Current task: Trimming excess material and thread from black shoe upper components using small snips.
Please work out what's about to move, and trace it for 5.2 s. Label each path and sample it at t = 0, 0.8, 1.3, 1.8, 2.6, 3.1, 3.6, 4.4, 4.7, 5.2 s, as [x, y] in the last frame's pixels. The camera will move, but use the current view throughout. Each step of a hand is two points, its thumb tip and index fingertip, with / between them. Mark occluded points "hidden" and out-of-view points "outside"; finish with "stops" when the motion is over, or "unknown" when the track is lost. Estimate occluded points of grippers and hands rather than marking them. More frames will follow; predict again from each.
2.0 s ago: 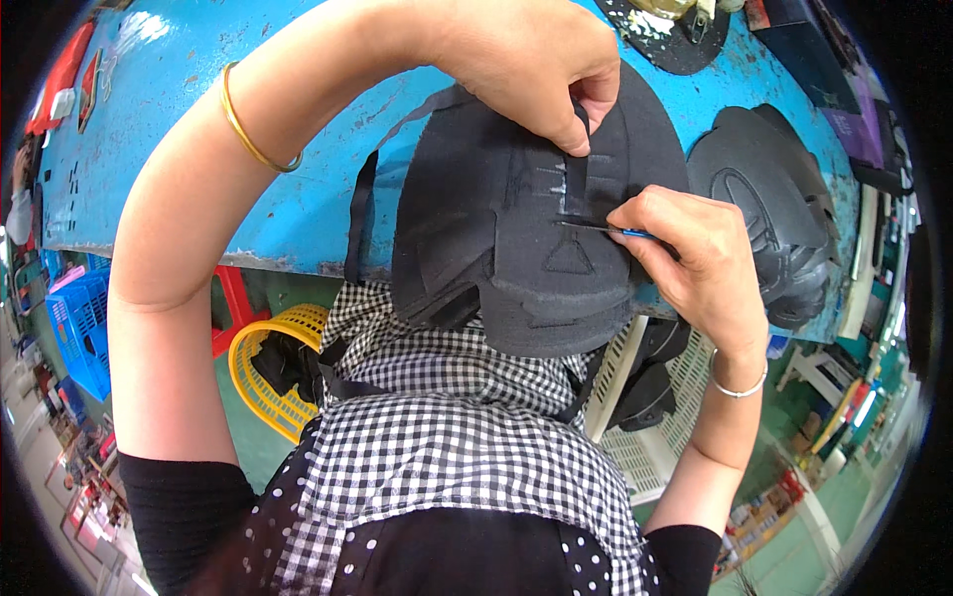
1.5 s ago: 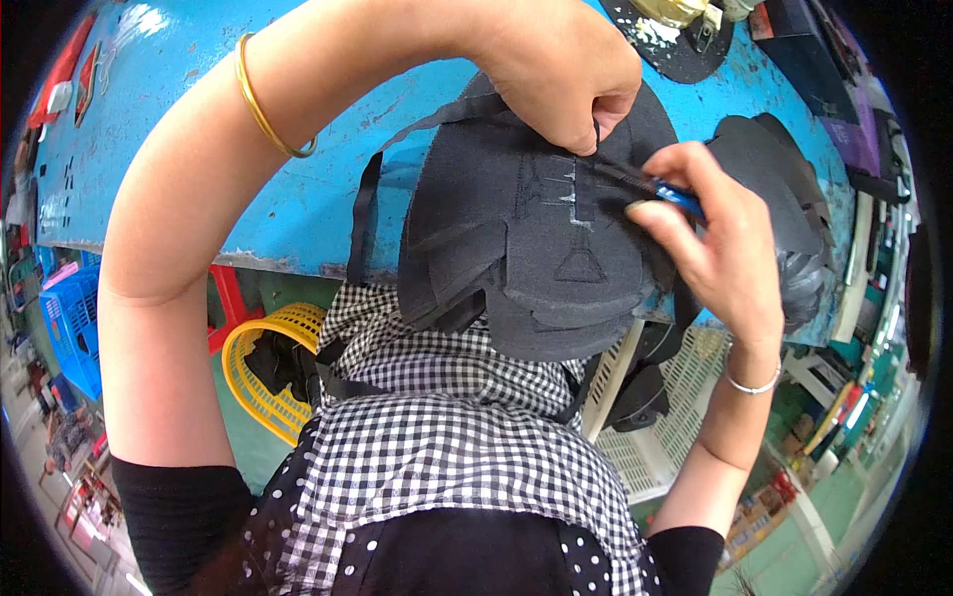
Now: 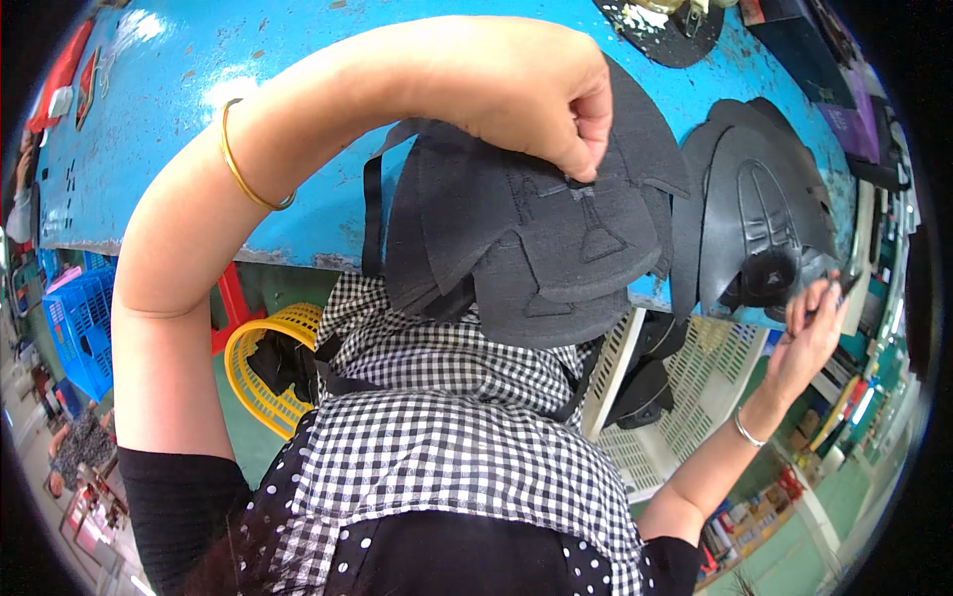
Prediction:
blue-handled thread snips: [834, 286] [624, 172] [621, 139] [496, 241] [789, 296] [676, 330] [593, 339] [566, 382] [559, 378] [553, 347]
long black ribbon: [372, 194] [390, 202] [389, 202] [378, 179] [542, 245] [567, 312] [497, 288] [489, 353] [464, 348] [459, 365]
black shoe upper: [759, 216] [783, 189] [783, 189] [783, 189] hidden hidden hidden hidden hidden hidden
left hand: [578, 171]/[567, 161] [569, 126]/[555, 128] [563, 120]/[557, 123] [481, 44]/[481, 47] [571, 289]/[575, 280] [577, 352]/[589, 319] [529, 348]/[538, 318] [489, 382]/[499, 368] [494, 372]/[498, 359] [490, 392]/[487, 382]
right hand: [833, 288]/[830, 266] [631, 181]/[640, 163] [603, 154]/[621, 128] [557, 236]/[560, 186] [751, 284]/[770, 267] [603, 340]/[617, 317] [540, 346]/[548, 323] [534, 396]/[547, 363] [519, 389]/[528, 360] [529, 365]/[538, 336]

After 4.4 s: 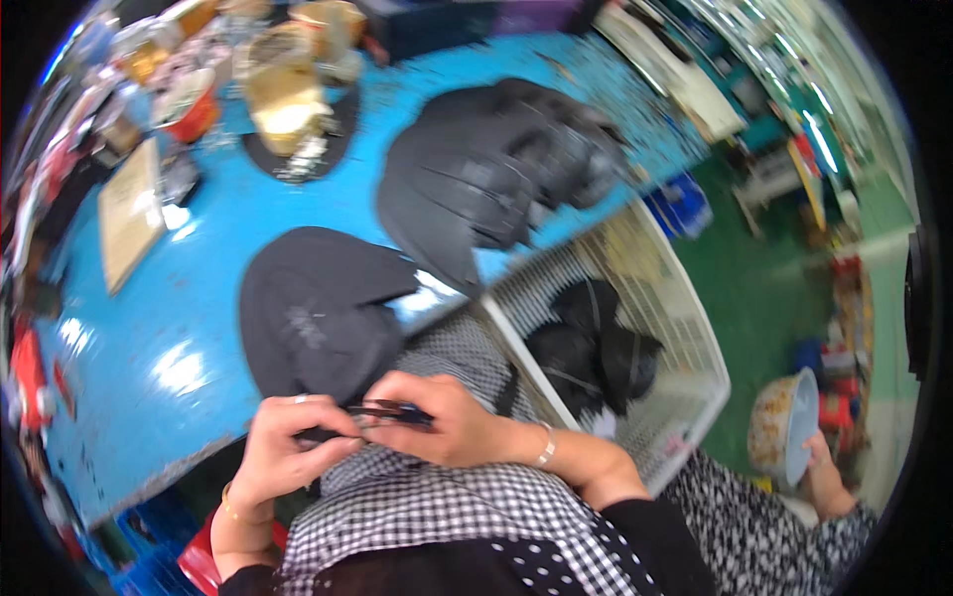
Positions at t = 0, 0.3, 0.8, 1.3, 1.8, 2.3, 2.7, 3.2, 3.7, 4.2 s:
blue-handled thread snips: [393, 413] [402, 415] [377, 399] [381, 399] [387, 404] [405, 390] [411, 416] [407, 413] [410, 410] [401, 436]
long black ribbon: [328, 426] [323, 434] [335, 447] [356, 441] [356, 447] [347, 448] [360, 445] [358, 446] [348, 443] [341, 461]
left hand: [355, 446]/[353, 433] [349, 437]/[347, 428] [373, 455]/[368, 449] [386, 450]/[380, 445] [389, 455]/[382, 449] [378, 448]/[376, 443] [373, 440]/[373, 437] [369, 445]/[375, 424] [368, 441]/[362, 431] [361, 457]/[369, 445]
right hand: [373, 435]/[368, 410] [378, 439]/[372, 418] [365, 419]/[362, 399] [372, 423]/[370, 406] [372, 424]/[373, 410] [391, 412]/[380, 400] [390, 455]/[382, 417] [390, 435]/[385, 415] [391, 430]/[387, 418] [374, 455]/[366, 428]

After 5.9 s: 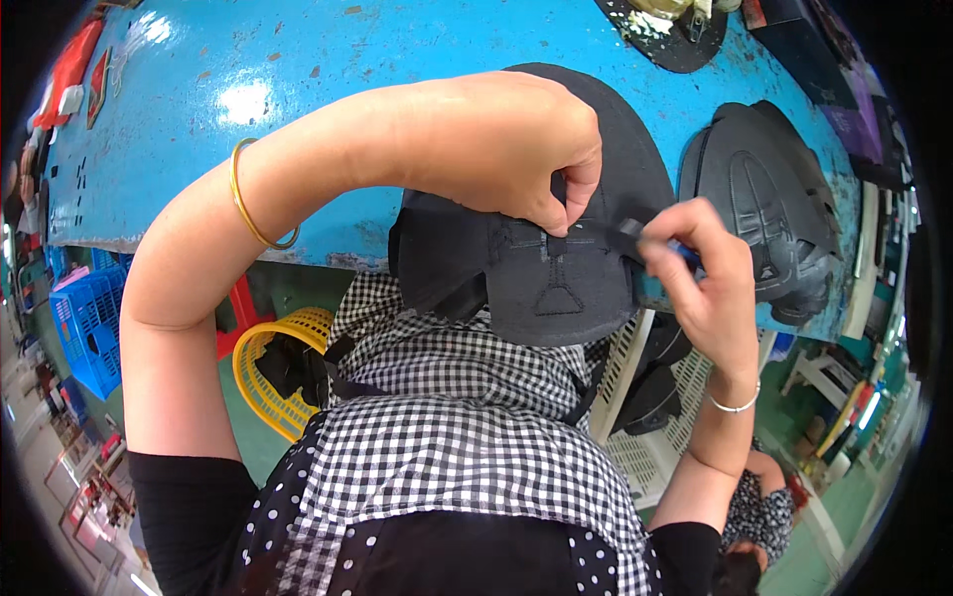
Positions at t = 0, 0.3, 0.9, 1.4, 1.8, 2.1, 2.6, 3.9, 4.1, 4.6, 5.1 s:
blue-handled thread snips: [663, 246] [606, 277] [621, 203] [564, 242] [459, 238] [589, 253] [737, 280] [592, 219] [477, 246] [486, 227] hidden
long black ribbon: [558, 201] [559, 216] [548, 181] [555, 116] [479, 142] [393, 182] [379, 237] [389, 235] [409, 170] [425, 130] [397, 228]
black shoe upper: [551, 231] [551, 231] [551, 231] [551, 231] [551, 231] [765, 207] [745, 213] [745, 213] [745, 213] [745, 213] hidden
black shoe upper: hidden hidden hidden hidden hidden [549, 183] [549, 183] [549, 183] [549, 183] [549, 183] [759, 238]
left hand: [552, 221]/[554, 207] [551, 216]/[554, 192] [552, 172]/[534, 170] [559, 145]/[543, 141] unknown
right hand: [649, 231]/[655, 221] [608, 270]/[625, 257] [614, 216]/[641, 198] [574, 244]/[589, 216] [530, 238]/[539, 221] [815, 270]/[799, 232] [720, 271]/[729, 248] [608, 227]/[610, 200] [528, 257]/[539, 209] [552, 232]/[547, 207] [827, 312]/[828, 290]

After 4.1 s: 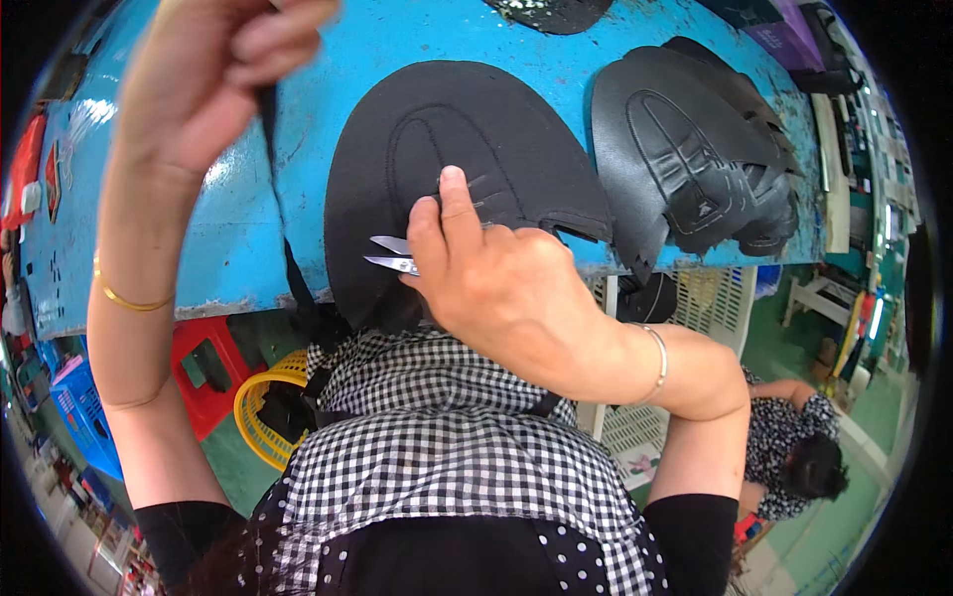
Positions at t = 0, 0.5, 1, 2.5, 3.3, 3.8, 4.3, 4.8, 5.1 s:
blue-handled thread snips: [399, 256] [402, 236] hidden [503, 161] hidden hidden [533, 220] [511, 173] [513, 172]
long black ribbon: [280, 209] [278, 172] [319, 257] [324, 264] [293, 253] [321, 306] [323, 308] [324, 307] [334, 300]
black shoe upper: [454, 179] [454, 179] [709, 176] [693, 160] hidden hidden hidden hidden hidden
black shoe upper: hidden hidden [447, 223] [447, 223] [674, 97] [684, 143] stops
left hand: outside outside [467, 207]/[458, 195] [429, 166]/[424, 168] [455, 107]/[444, 125] [473, 209]/[466, 183] [453, 171]/[451, 157] [444, 161]/[439, 145] [435, 91]/[431, 92]
right hand: [453, 254]/[449, 205] [468, 224]/[456, 201] [800, 231]/[795, 208] [501, 170]/[524, 148] [760, 150]/[741, 114] [674, 205]/[675, 183] [541, 222]/[547, 210] [503, 193]/[532, 161] [514, 182]/[531, 154]

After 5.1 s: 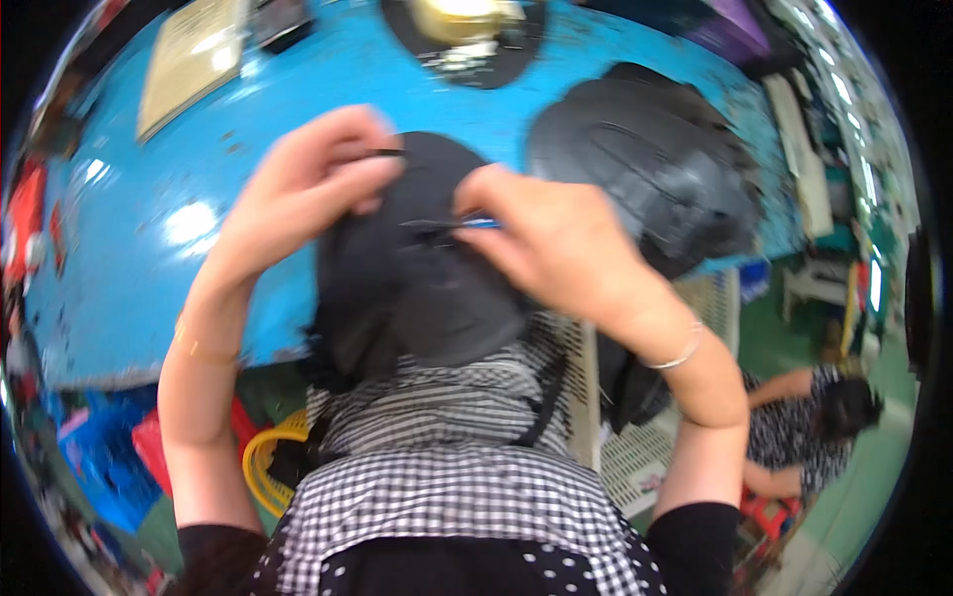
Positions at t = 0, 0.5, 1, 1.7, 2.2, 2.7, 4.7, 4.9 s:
blue-handled thread snips: [462, 225] [383, 230] [525, 179] [646, 149] [529, 382] [721, 384] hidden [617, 464]
long black ribbon: [320, 350] [290, 335] [297, 338] [292, 334] [450, 386] [599, 381] [541, 379] [542, 432]
black shoe upper: [424, 253] [433, 218] [630, 166] [652, 151] [683, 155] stops
left hand: [387, 162]/[385, 162] [257, 247]/[251, 246] [294, 269]/[285, 271] [277, 267]/[276, 268] [410, 372]/[415, 361] [430, 421]/[437, 412] [384, 433]/[427, 405] [449, 474]/[506, 431]
right hand: [463, 234]/[476, 206] [414, 233]/[425, 224] [693, 184]/[700, 175] [647, 156]/[652, 143] [496, 422]/[500, 373] [708, 373]/[696, 375] [845, 343]/[838, 325] [601, 469]/[581, 467]

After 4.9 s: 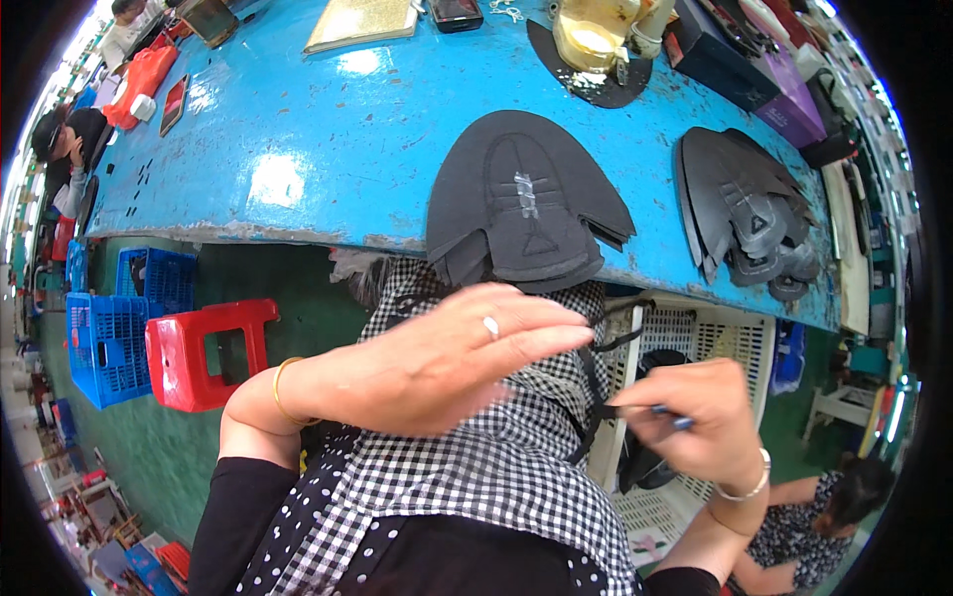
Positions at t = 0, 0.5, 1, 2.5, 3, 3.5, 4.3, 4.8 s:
blue-handled thread snips: [663, 413] [562, 279] [670, 200] [576, 194] [541, 211] [487, 219] [796, 295] [609, 226]
long black ribbon: [599, 365] [369, 261] [393, 213] [389, 207] [380, 192] [427, 132] [413, 184] [405, 217]
black shoe upper: [521, 194] [521, 194] [521, 194] [521, 194] [521, 194] [521, 194] [727, 214] [679, 160]
left hand: [498, 389]/[573, 339] [370, 274]/[355, 255] [510, 202]/[508, 192] [504, 164]/[502, 167] [505, 125]/[509, 132] [508, 49]/[510, 57] [518, 172]/[513, 164] [524, 208]/[525, 201]
right hand: [644, 422]/[630, 405] [572, 313]/[554, 240] [648, 216]/[652, 201] [572, 203]/[584, 186] [557, 215]/[550, 189] [509, 233]/[516, 199] [816, 276]/[801, 262] [607, 225]/[606, 213]

